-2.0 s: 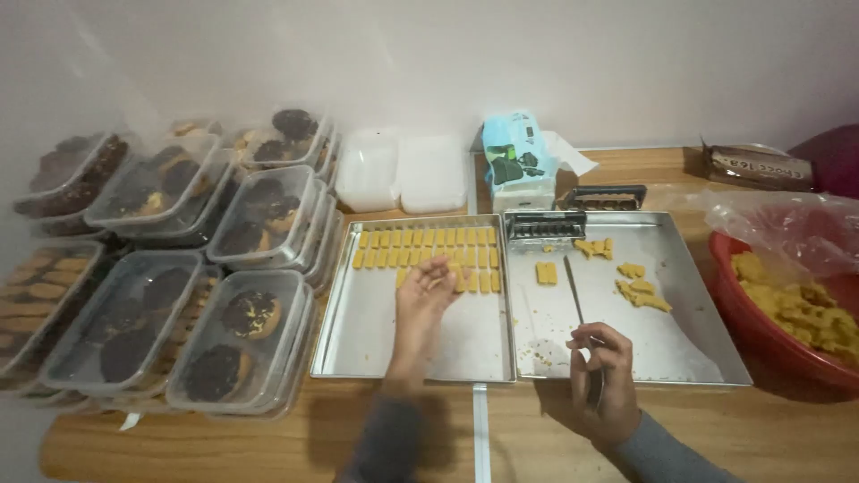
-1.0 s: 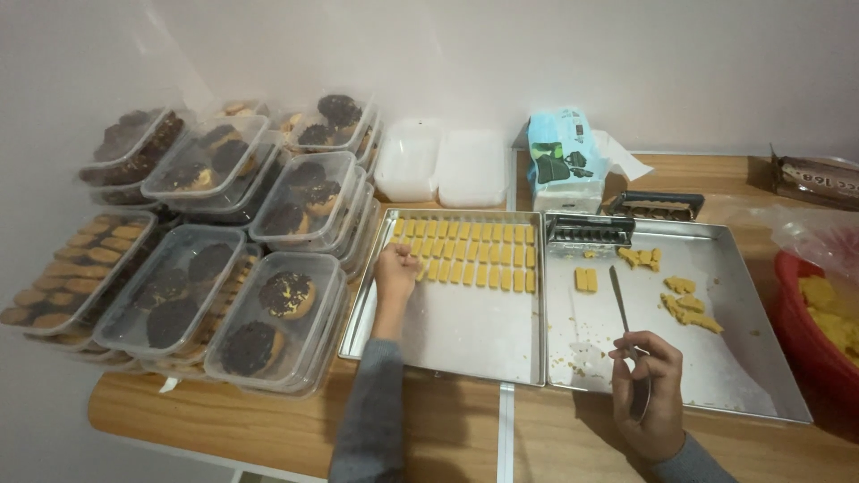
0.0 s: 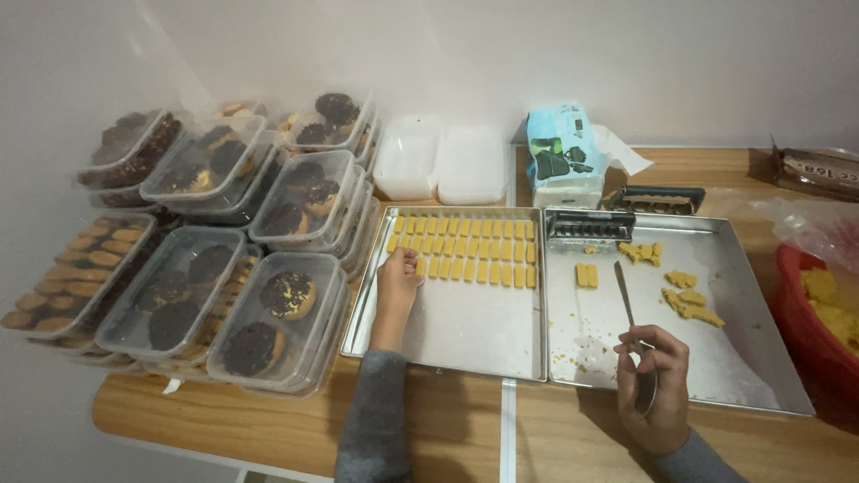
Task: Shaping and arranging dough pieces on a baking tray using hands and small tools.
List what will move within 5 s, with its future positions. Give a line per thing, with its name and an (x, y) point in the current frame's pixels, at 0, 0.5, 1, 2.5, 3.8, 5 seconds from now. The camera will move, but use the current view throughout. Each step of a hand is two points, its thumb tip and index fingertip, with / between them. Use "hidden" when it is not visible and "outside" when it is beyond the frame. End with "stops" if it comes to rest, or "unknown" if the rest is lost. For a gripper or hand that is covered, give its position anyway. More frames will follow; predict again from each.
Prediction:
metal spoon: (632, 326) (631, 325) (643, 324) (611, 334) (607, 318) (581, 357)
yellow dough stick: (592, 275) (592, 275) (592, 275) (592, 275) (592, 273) (521, 286)
left hand: (419, 277)/(417, 258) (419, 277)/(420, 257) (408, 277)/(418, 259) (582, 386)/(564, 391) (579, 386)/(558, 395) (529, 293)/(524, 284)
right hand: (629, 358)/(640, 369) (628, 359)/(639, 371) (648, 354)/(647, 350) (595, 363)/(601, 331) (613, 342)/(594, 310) (585, 373)/(576, 371)

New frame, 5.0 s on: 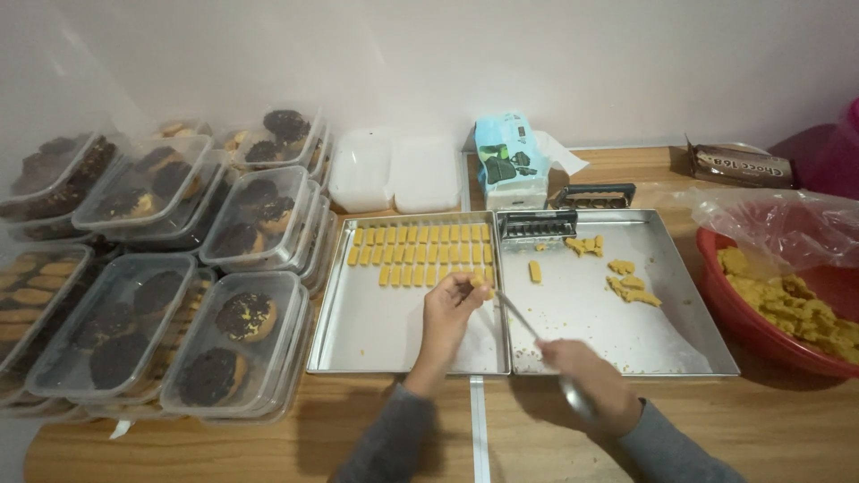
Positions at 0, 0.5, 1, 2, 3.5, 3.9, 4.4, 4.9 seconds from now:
metal spoon: (541, 345) (580, 322) (596, 308) (530, 353) (571, 325) (572, 327) (538, 336) (529, 347)
yellow dough stick: (479, 283) (515, 303) (498, 292) (509, 296) (505, 310) (505, 312) (505, 300) (510, 301)
left hand: (487, 288)/(482, 280) (522, 314)/(520, 299) (503, 294)/(499, 276) (514, 310)/(508, 274) (516, 309)/(497, 268) (515, 310)/(497, 267) (499, 293)/(502, 280) (507, 300)/(504, 283)
right hand: (546, 360)/(538, 359) (602, 310)/(593, 316) (628, 320)/(613, 319) (538, 406)/(537, 401) (589, 343)/(581, 342) (590, 344)/(579, 341) (524, 391)/(543, 375) (513, 397)/(532, 390)

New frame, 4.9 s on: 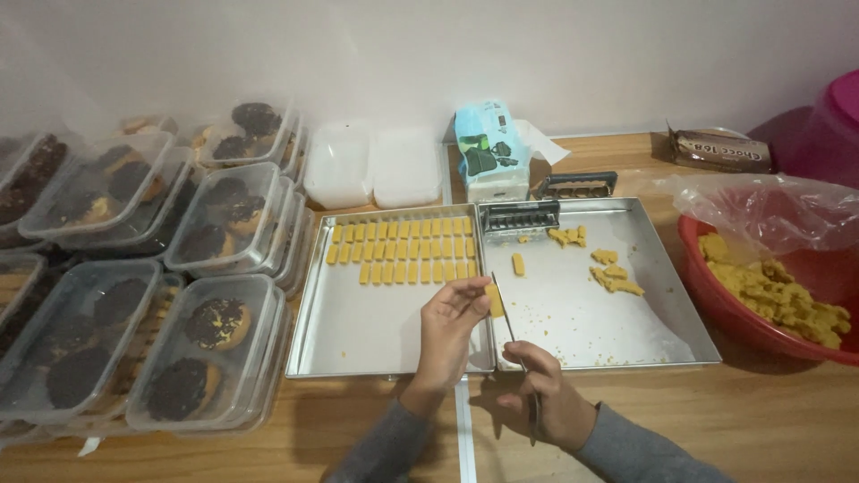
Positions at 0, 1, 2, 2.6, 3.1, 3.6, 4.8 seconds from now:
metal spoon: (515, 346) (528, 325) (519, 338) (516, 341) (554, 313) stops
yellow dough stick: (494, 301) (494, 299) (498, 296) (497, 298) (475, 285) hidden hidden
left hand: (491, 299)/(488, 281) (475, 289)/(488, 281) (490, 298)/(491, 278) (495, 301)/(491, 277) (473, 285)/(464, 261) (365, 260)/(365, 249) (342, 269)/(350, 263)
right hand: (500, 398)/(519, 390) (510, 392)/(535, 373) (503, 398)/(523, 389) (498, 411)/(515, 397) (546, 365)/(559, 357) (548, 351)/(557, 342) (553, 343)/(562, 337)

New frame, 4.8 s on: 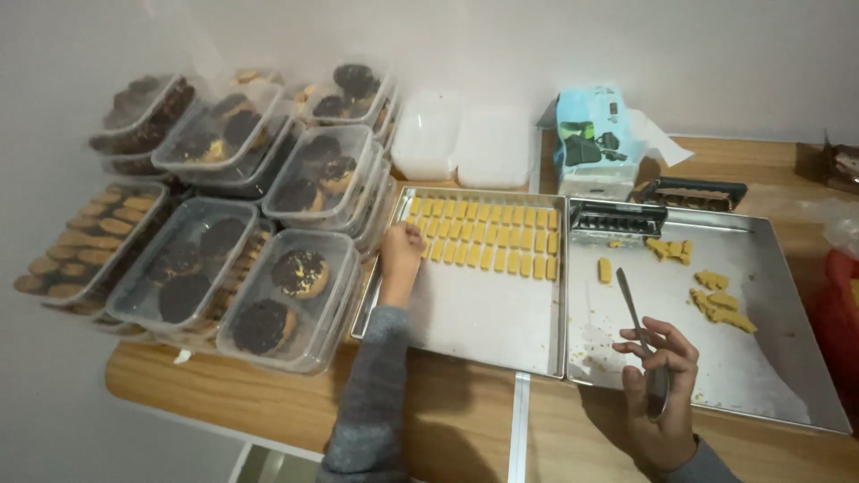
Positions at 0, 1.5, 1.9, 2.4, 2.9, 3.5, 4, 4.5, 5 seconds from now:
metal spoon: (639, 331) (635, 333) (640, 319) (652, 337) (636, 332) (624, 325) (624, 325) (624, 319) (619, 307)
left hand: (411, 242)/(419, 237) (412, 243)/(418, 238) (403, 250)/(417, 238) (559, 308)/(556, 296) (564, 321)/(562, 315) (557, 322)/(559, 312) (556, 322)/(560, 310) (557, 327)/(559, 316) (559, 328)/(559, 318)
right hand: (634, 367)/(645, 363) (630, 364)/(639, 357) (650, 352)/(638, 337) (625, 362)/(635, 337) (607, 360)/(619, 329) (613, 342)/(606, 320) (610, 339)/(603, 320) (612, 336)/(611, 309) (607, 336)/(606, 302)

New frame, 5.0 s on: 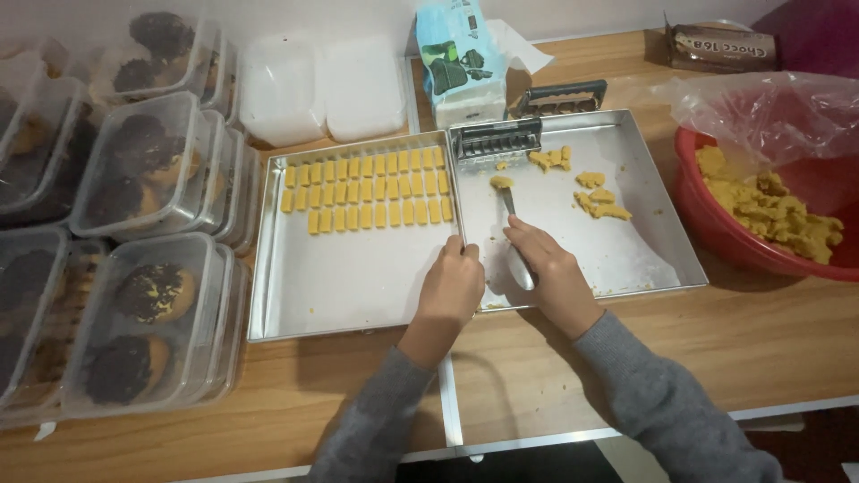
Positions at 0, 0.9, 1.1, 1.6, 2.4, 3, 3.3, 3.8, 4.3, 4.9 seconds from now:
metal spoon: (514, 233) (508, 226) (509, 225) (490, 270) (542, 251) (518, 285) (511, 292) (520, 283) (515, 285) (509, 280)
yellow dough stick: (501, 182) (506, 175) (509, 171) (463, 205) (458, 226) (466, 232) (473, 234) stops
left hand: (472, 266)/(470, 255) (470, 261)/(477, 235) (472, 259)/(478, 231) (438, 213)/(427, 191) (453, 229)/(455, 217) (468, 233)/(465, 210) (475, 234)/(469, 214) (477, 236)/(473, 217) (477, 231)/(476, 216) (472, 232)/(467, 217)
right hand: (509, 264)/(501, 231) (508, 277)/(499, 217) (523, 278)/(495, 214) (490, 305)/(483, 279) (550, 300)/(532, 264) (516, 305)/(517, 303) (507, 313)/(511, 312) (523, 302)/(519, 301) (515, 300)/(512, 302) (508, 299)/(505, 297)

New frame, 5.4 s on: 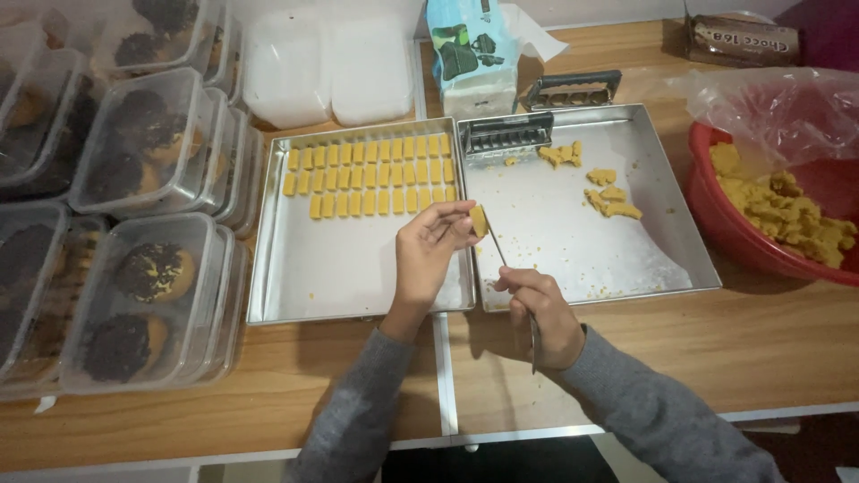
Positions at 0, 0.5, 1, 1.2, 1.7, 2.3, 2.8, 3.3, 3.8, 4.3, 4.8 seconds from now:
metal spoon: (510, 276) (509, 276) (513, 273) (523, 263) (511, 276) (511, 273) (511, 275) (517, 268) (496, 282) (506, 280) (505, 278)
yellow dough stick: (479, 221) (480, 222) (481, 224) (477, 222) (472, 220) (477, 220) (472, 221) (461, 222) (472, 226) stops
left hand: (470, 219)/(471, 204) (472, 221)/(473, 204) (474, 221)/(475, 203) (473, 221)/(471, 196) (476, 223)/(468, 197) (476, 221)/(464, 207) (474, 224)/(456, 195) (461, 216)/(462, 197) (472, 221)/(470, 197) (465, 218)/(467, 191) (470, 219)/(470, 187)
right hand: (513, 294)/(507, 294) (508, 295)/(505, 295) (515, 293)/(508, 295) (528, 285)/(518, 284) (504, 297)/(504, 297) (504, 299)/(505, 296) (514, 306)/(513, 300) (513, 302)/(512, 297) (486, 322)/(492, 312) (506, 320)/(504, 312) (510, 321)/(506, 318)

